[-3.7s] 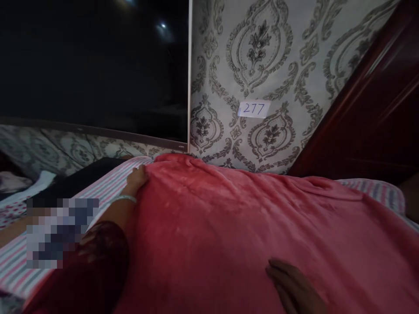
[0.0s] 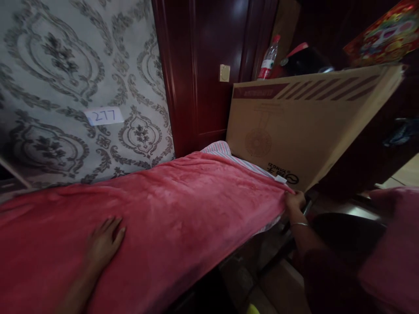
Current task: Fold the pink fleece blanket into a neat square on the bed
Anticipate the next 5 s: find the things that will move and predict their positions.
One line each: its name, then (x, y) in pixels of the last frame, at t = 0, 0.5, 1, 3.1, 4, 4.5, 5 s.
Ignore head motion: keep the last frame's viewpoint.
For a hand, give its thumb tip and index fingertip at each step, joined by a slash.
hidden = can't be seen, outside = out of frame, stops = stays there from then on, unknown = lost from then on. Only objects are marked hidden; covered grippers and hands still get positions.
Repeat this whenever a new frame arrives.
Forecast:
pink fleece blanket: (134, 218) (138, 218) (141, 217) (153, 212) (149, 205) (149, 206) (147, 202)
left hand: (121, 228)/(121, 219) (125, 231)/(128, 222) (129, 222)/(130, 218) (161, 214)/(162, 198) (160, 212)/(160, 200) (162, 211)/(161, 199) (162, 208)/(160, 198)

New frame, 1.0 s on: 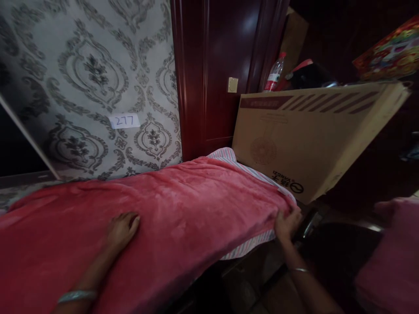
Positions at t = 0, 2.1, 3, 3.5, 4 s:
pink fleece blanket: (149, 214) (159, 212) (155, 205) (156, 205) (155, 201)
left hand: (138, 217)/(139, 214) (168, 213)/(169, 197) (167, 210)/(167, 200) (168, 210)/(168, 199) (169, 207)/(167, 198)
right hand: (275, 206)/(280, 198) (222, 156)/(224, 153) (244, 167)/(246, 168) (248, 172)/(251, 173) (265, 182)/(269, 185)

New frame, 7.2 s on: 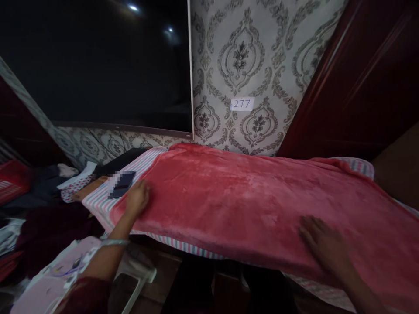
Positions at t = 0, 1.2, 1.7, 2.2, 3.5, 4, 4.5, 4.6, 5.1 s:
pink fleece blanket: (259, 196) (238, 189) (236, 183) (227, 181) (246, 189) (247, 190) (242, 187) (244, 186) (239, 187)
left hand: (146, 189)/(147, 181) (178, 172)/(176, 168) (209, 177)/(206, 170) (209, 177)/(207, 170) (186, 170)/(183, 165) (205, 163)/(201, 158) (260, 207)/(263, 193) (275, 233)/(283, 226) (212, 169)/(213, 164)
right hand: (303, 230)/(298, 220) (354, 210)/(364, 210) (259, 180)/(256, 173) (414, 221)/outside (251, 187)/(249, 181) (250, 187)/(248, 180) (289, 175)/(279, 172) (292, 175)/(281, 173) (259, 185)/(257, 180)

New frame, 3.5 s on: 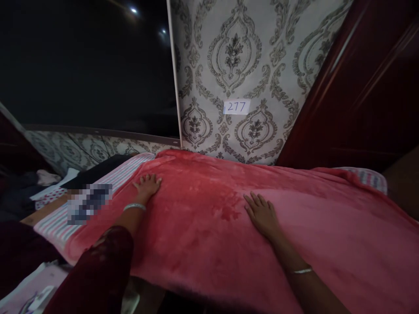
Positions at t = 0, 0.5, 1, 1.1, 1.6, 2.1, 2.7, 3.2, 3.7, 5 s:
pink fleece blanket: (242, 208) (243, 207) (236, 206) (239, 207) (234, 203) (230, 204) (234, 203) (232, 204) (239, 213) hidden
left hand: (171, 183)/(169, 177) (195, 175)/(191, 168) (259, 235)/(262, 215) (278, 279)/(288, 266) (203, 181)/(204, 175) (201, 184)/(199, 177) (220, 204)/(223, 194) (211, 201)/(211, 190) (166, 212)/(165, 198) unknown
right hand: (247, 206)/(245, 196) (247, 205)/(244, 195) (293, 193)/(279, 187) (296, 193)/(282, 189) (257, 203)/(255, 195) (262, 198)/(259, 191) (251, 201)/(248, 191) (410, 271)/(414, 264) (351, 265)/(339, 249) (262, 202)/(259, 201)

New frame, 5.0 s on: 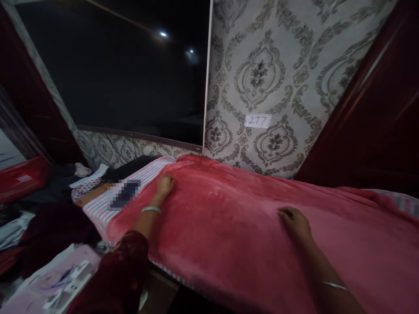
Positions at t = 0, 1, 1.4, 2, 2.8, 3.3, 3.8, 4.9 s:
pink fleece blanket: hidden (258, 217) (251, 214) (252, 209) (251, 210) (247, 209) (253, 206) (257, 213)
right hand: (282, 213)/(278, 212) (278, 213)/(276, 214) (283, 209)/(281, 211) (289, 207)/(286, 207) (280, 215)/(278, 215) (296, 215)/(291, 213) (292, 215)/(289, 212) (323, 223)/(317, 225)

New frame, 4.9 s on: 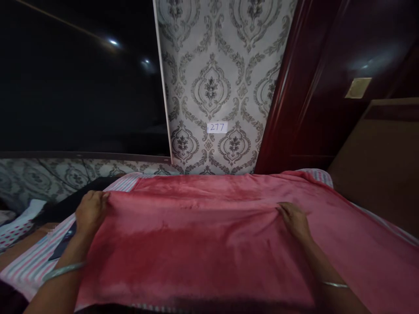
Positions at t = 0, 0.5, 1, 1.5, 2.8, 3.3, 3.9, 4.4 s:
pink fleece blanket: (229, 214) (243, 241) (265, 199) (258, 232) (230, 224) (236, 224) stops
left hand: (107, 194)/(107, 201) (63, 219)/(65, 224) outside (113, 162)/(103, 165) (126, 213)/(125, 211) (113, 247)/(104, 242) (97, 238)/(88, 240) (97, 241)/(91, 244)
right hand: (278, 207)/(274, 209) (319, 223)/(314, 223) unknown

